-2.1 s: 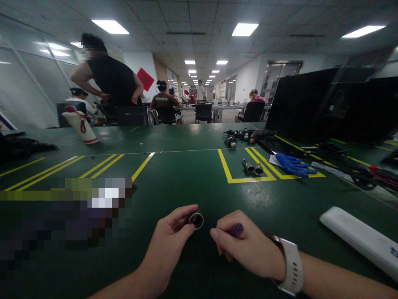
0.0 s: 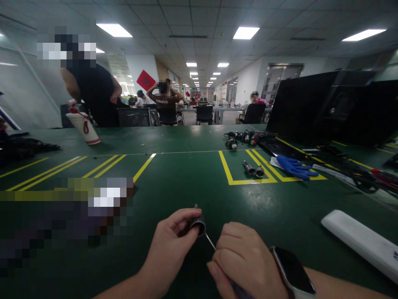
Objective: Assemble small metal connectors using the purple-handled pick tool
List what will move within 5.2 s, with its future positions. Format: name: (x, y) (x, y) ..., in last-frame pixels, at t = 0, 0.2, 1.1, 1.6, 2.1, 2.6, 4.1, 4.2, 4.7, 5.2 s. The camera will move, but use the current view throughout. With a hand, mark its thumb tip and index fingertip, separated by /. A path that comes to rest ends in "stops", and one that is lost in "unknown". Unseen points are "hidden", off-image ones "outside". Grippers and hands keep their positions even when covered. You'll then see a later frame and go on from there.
purple-handled pick tool: (227, 272) (228, 268) (241, 250) (235, 230) (234, 226) (242, 224) (220, 261) (221, 261) (223, 266) (217, 255)
cylindrical metal connector: (198, 226) (198, 226) (198, 227) (198, 223) (198, 223) (200, 223) (200, 229) (200, 229) (200, 228) (189, 213)
left hand: (203, 228)/(204, 215) (203, 228)/(204, 215) (204, 226)/(204, 214) (198, 226)/(201, 209) (201, 226)/(202, 210) (202, 226)/(203, 211) (200, 226)/(208, 217) (201, 225)/(207, 215) (203, 227)/(209, 217) (195, 212)/(196, 201)
right hand: (214, 260)/(216, 275) (212, 257)/(216, 276) (219, 236)/(227, 267) (213, 240)/(232, 264) (213, 237)/(229, 259) (229, 212)/(232, 240) (213, 266)/(219, 278) (213, 266)/(220, 277) (213, 267)/(221, 279) (211, 266)/(215, 273)

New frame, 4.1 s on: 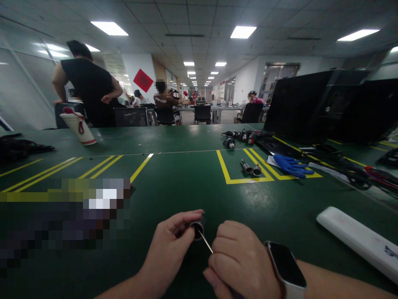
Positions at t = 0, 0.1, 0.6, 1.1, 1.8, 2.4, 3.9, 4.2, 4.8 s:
purple-handled pick tool: (217, 260) (217, 260) (219, 265) (214, 254) (199, 243) (199, 247) (213, 262) (226, 244) (222, 253)
cylindrical metal connector: (197, 228) (197, 228) (197, 228) (186, 213) (181, 205) (182, 206) (181, 212) (181, 213) (185, 218)
left hand: (197, 226)/(205, 216) (198, 224)/(204, 215) (199, 227)/(206, 216) (192, 211)/(193, 201) (184, 205)/(188, 197) (184, 207)/(191, 198) (195, 214)/(184, 209) (195, 215)/(188, 216) (197, 219)/(190, 221)
right hand: (209, 265)/(216, 276) (210, 265)/(217, 276) (209, 267)/(217, 277) (208, 265)/(211, 272) (206, 266)/(201, 262) (208, 269)/(202, 265) (207, 277)/(204, 276) (219, 245)/(211, 250) (214, 256)/(209, 258)

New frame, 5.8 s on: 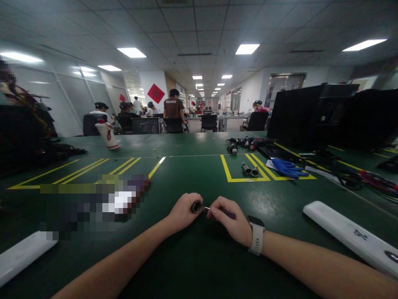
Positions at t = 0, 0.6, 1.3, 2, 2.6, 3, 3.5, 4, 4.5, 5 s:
purple-handled pick tool: (219, 212) (219, 211) (215, 205) stops
right hand: (211, 209)/(210, 217) (211, 209)/(213, 217) (212, 201)/(215, 209) (214, 198)/(214, 206) (213, 202)/(215, 210) (214, 201)/(216, 208) (216, 197)/(217, 203) (216, 197)/(218, 204) (214, 199)/(216, 206) (214, 201)/(216, 208)

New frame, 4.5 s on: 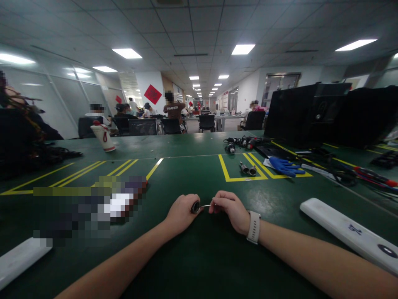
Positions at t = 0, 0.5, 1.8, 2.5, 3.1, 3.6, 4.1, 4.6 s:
purple-handled pick tool: (214, 204) (215, 205) (214, 203) (214, 204) (214, 190) (214, 187) stops
cylindrical metal connector: (195, 208) (195, 206) (195, 207) (195, 208) (197, 193) (197, 190) stops
left hand: (202, 208)/(198, 210) (201, 208)/(198, 209) (205, 211)/(200, 210) (202, 210)/(200, 210) (203, 196)/(200, 196) (205, 193)/(201, 192) stops
right hand: (212, 199)/(214, 206) (212, 201)/(214, 208) (214, 196)/(215, 203) (212, 197)/(215, 204) (211, 183)/(212, 189) (212, 179)/(214, 185) stops

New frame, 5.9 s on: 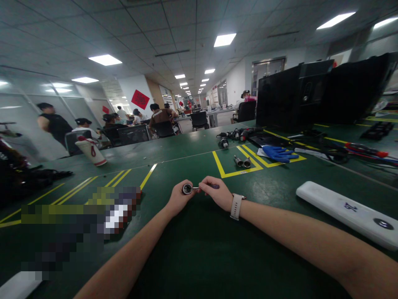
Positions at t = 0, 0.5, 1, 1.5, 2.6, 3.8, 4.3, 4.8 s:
cylindrical metal connector: (187, 189) (188, 189) (186, 189) (185, 188) (194, 188) (229, 165) stops
left hand: (196, 191)/(193, 191) (196, 191)/(193, 191) (196, 191)/(192, 190) (196, 189)/(191, 190) (192, 180)/(200, 183) (201, 186)/(203, 184) stops
right hand: (199, 184)/(199, 191) (199, 185)/(199, 190) (199, 184)/(200, 190) (199, 186)/(199, 191) (194, 198)/(194, 189) (237, 162)/(239, 156) unknown

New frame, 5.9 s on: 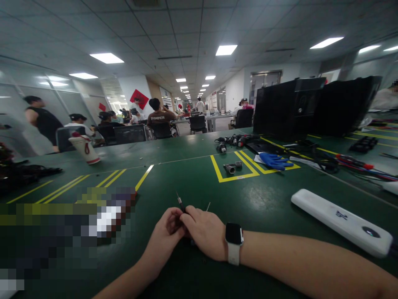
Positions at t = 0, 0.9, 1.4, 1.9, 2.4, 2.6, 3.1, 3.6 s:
purple-handled pick tool: (205, 216) (202, 224) (208, 206) (207, 209) (207, 209) (205, 217) (203, 217) (204, 212)
cylindrical metal connector: (182, 206) (176, 209) (173, 212) (174, 213) (174, 213) (174, 214) (173, 212) (175, 214)
left hand: (189, 226)/(185, 217) (180, 218)/(180, 213) (172, 216)/(174, 201) (172, 217)/(175, 203) (173, 217)/(175, 203) (173, 218)/(175, 203) (173, 218)/(173, 202) (176, 220)/(175, 204)
right hand: (186, 231)/(180, 221) (186, 220)/(191, 214) (191, 201)/(201, 221) (191, 204)/(202, 223) (191, 204)/(201, 223) (187, 216)/(200, 231) (193, 200)/(200, 219) (200, 192)/(204, 209)

